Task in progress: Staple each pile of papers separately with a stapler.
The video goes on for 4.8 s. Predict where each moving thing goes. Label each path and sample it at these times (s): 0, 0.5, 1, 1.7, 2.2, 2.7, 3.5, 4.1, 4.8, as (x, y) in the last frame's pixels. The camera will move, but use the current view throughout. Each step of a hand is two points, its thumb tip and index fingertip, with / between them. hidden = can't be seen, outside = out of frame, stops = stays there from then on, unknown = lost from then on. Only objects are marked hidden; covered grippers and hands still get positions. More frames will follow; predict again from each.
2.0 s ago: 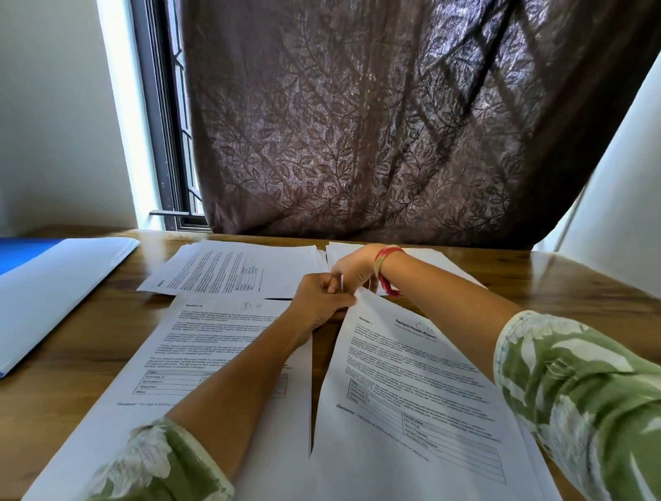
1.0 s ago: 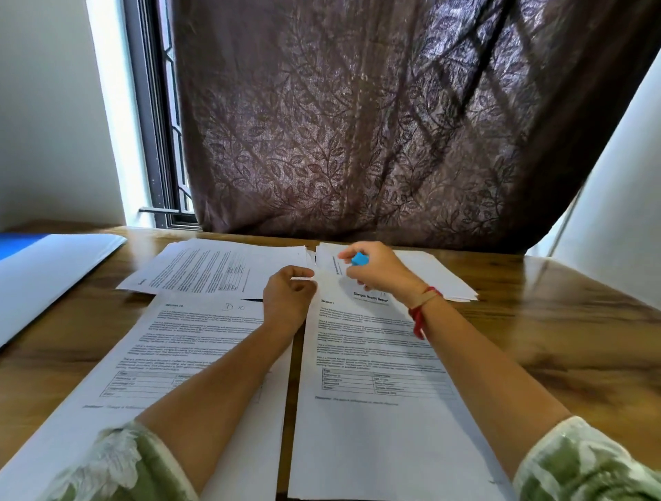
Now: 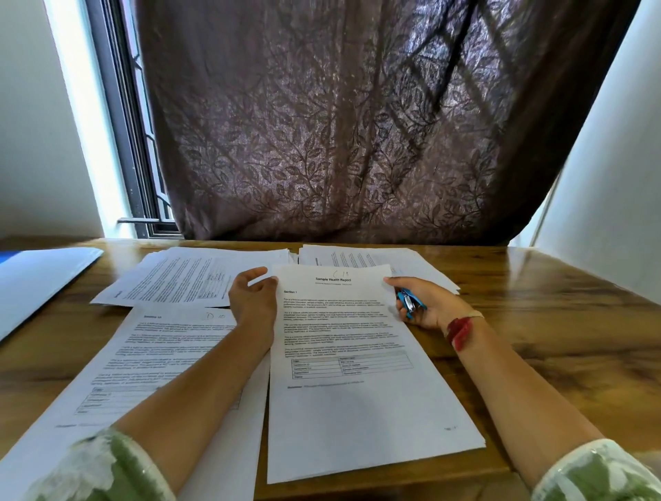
small blue stapler: (409, 302) (429, 307) (313, 271) (323, 275) (327, 276) (328, 281) (338, 256) (340, 268) (318, 251)
left hand: (271, 272)/(262, 266) (274, 273)/(271, 268) (279, 274)/(277, 266) (286, 274)/(285, 271) (284, 277)/(282, 271) (288, 276)/(286, 272) (294, 280)/(289, 272) stops
right hand: (383, 280)/(387, 286) (394, 290)/(401, 294) (303, 277)/(292, 257) (305, 267)/(299, 261) (302, 272)/(297, 271) (309, 274)/(300, 272) (339, 250)/(332, 242) (329, 258)/(327, 260) (310, 251)/(325, 237)

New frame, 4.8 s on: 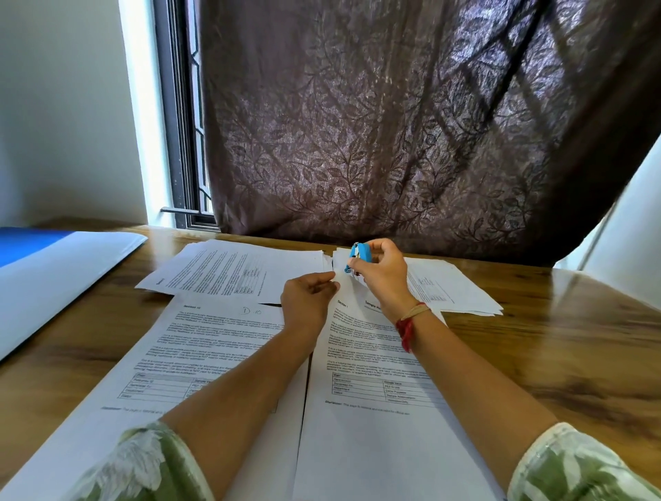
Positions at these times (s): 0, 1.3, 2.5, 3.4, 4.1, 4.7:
small blue stapler: (358, 256) (340, 262) stops
right hand: (350, 256)/(366, 243) (335, 253)/(332, 265) (342, 259)/(335, 263) (343, 260)/(337, 270) (337, 268)/(333, 275) (338, 266)/(333, 277)

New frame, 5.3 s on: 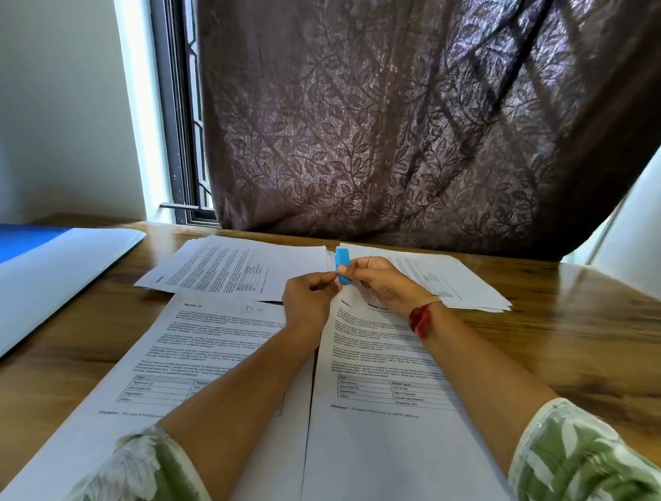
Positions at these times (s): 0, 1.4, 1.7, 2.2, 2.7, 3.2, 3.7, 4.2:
small blue stapler: (343, 264) (404, 220) (439, 253) (475, 310) (500, 326) stops
stack of printed health report pages: (388, 390) (396, 395) (415, 408) (442, 427) (429, 414) stops
left hand: (336, 279)/(335, 272) (325, 265)/(318, 265) (345, 279)/(341, 260) (357, 306)/(365, 296) (350, 294)/(348, 279) (319, 283)/(323, 267) (325, 282)/(327, 268) (330, 278)/(329, 268)
right hand: (335, 267)/(335, 276) (408, 216)/(382, 216) (435, 247)/(418, 247) (466, 306)/(479, 305) (462, 299)/(477, 287) (363, 301)/(361, 286) (358, 292)/(348, 274) (355, 294)/(358, 287)

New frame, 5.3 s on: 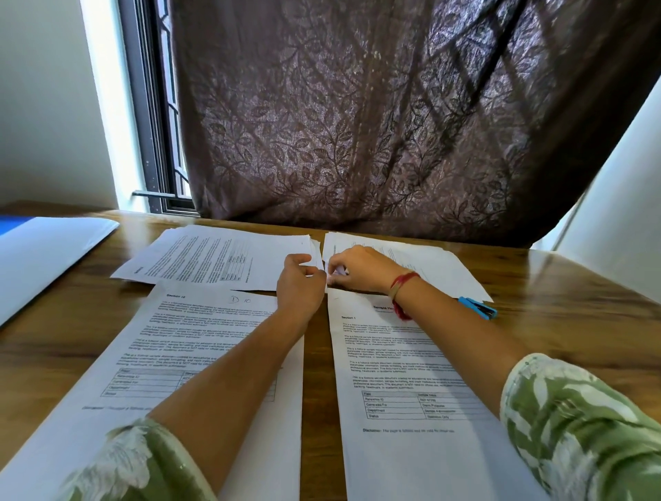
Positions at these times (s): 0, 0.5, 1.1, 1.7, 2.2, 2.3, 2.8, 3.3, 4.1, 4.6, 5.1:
stack of printed internship documentation pages: (415, 264) (415, 264) (415, 264) (413, 259) (409, 261) (407, 261) (386, 251) (276, 243) (278, 227) (328, 298) (326, 256)
left hand: (319, 266)/(306, 252) (318, 266)/(307, 252) (317, 267)/(311, 255) (319, 265)/(310, 253) (323, 266)/(311, 254) (323, 266)/(311, 254) (332, 264)/(313, 250) (278, 250)/(271, 242) (215, 213)/(225, 203) (272, 266)/(275, 246) (270, 242)/(265, 222)
right hand: (326, 275)/(329, 271) (337, 259)/(329, 242) (326, 270)/(335, 270) (368, 229)/(364, 223) (327, 267)/(345, 270) (332, 265)/(343, 270) (326, 227)/(326, 228) (267, 230)/(263, 212) (368, 179)/(364, 192) (335, 256)/(338, 268) (349, 239)/(339, 229)

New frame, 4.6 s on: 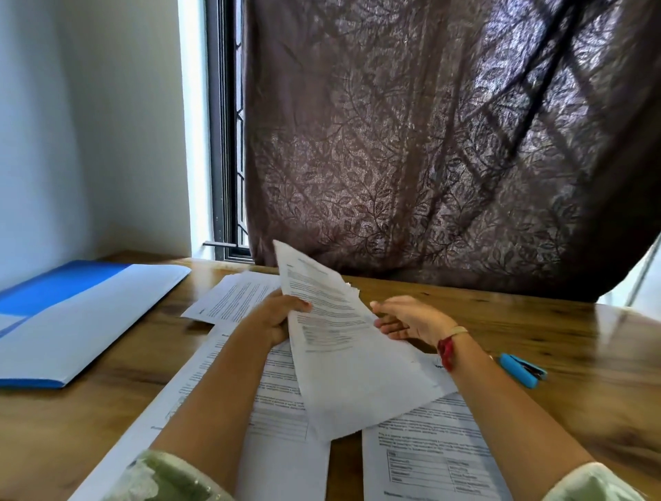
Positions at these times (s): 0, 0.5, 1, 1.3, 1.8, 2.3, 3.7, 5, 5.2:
stack of printed internship documentation pages: (351, 346) (347, 307) (357, 270) (320, 243) (331, 265) (355, 257) (360, 264) (384, 323) (384, 331)
left hand: (311, 312)/(315, 293) (310, 291)/(307, 272) (317, 285)/(321, 272) (297, 282)/(292, 269) (302, 290)/(298, 274) (316, 263)/(309, 247) (316, 271)/(310, 264) (338, 320)/(339, 309) (342, 324)/(344, 315)
right hand: (370, 305)/(374, 317) (382, 289)/(373, 280) (401, 276)/(409, 263) (409, 317)/(410, 312) (442, 281)/(413, 291) (403, 284)/(403, 263) (404, 288)/(404, 263) (427, 306)/(421, 290) (430, 306)/(430, 289)

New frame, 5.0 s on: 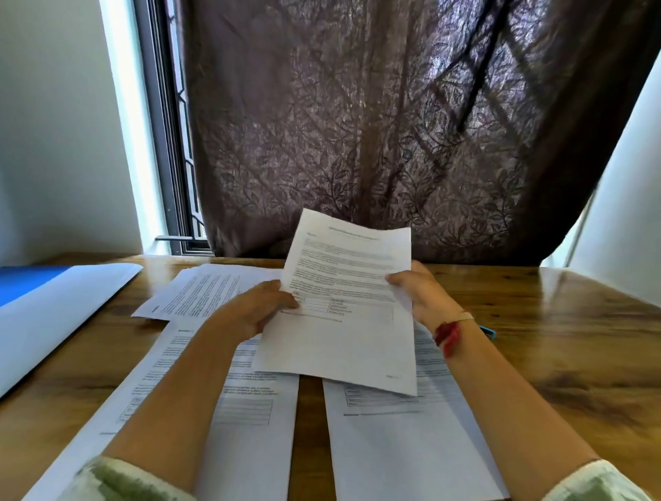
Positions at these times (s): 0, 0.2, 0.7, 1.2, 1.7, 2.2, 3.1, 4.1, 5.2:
stack of printed internship documentation pages: (346, 302) (347, 310) (333, 348) (339, 362) (335, 365) (337, 368) (339, 361) (340, 349) (347, 330)
left hand: (300, 303)/(301, 293) (304, 307)/(307, 298) (279, 304)/(288, 293) (295, 298)/(299, 298) (294, 298)/(291, 290) (294, 301)/(296, 288) (292, 301)/(292, 288) (288, 290)/(287, 282) (286, 296)/(287, 286)
right hand: (386, 282)/(381, 267) (390, 282)/(389, 266) (363, 297)/(360, 279) (377, 299)/(386, 279) (372, 298)/(380, 279) (351, 273)/(346, 259) (373, 274)/(381, 270) (380, 291)/(371, 282) (428, 229)/(422, 247)

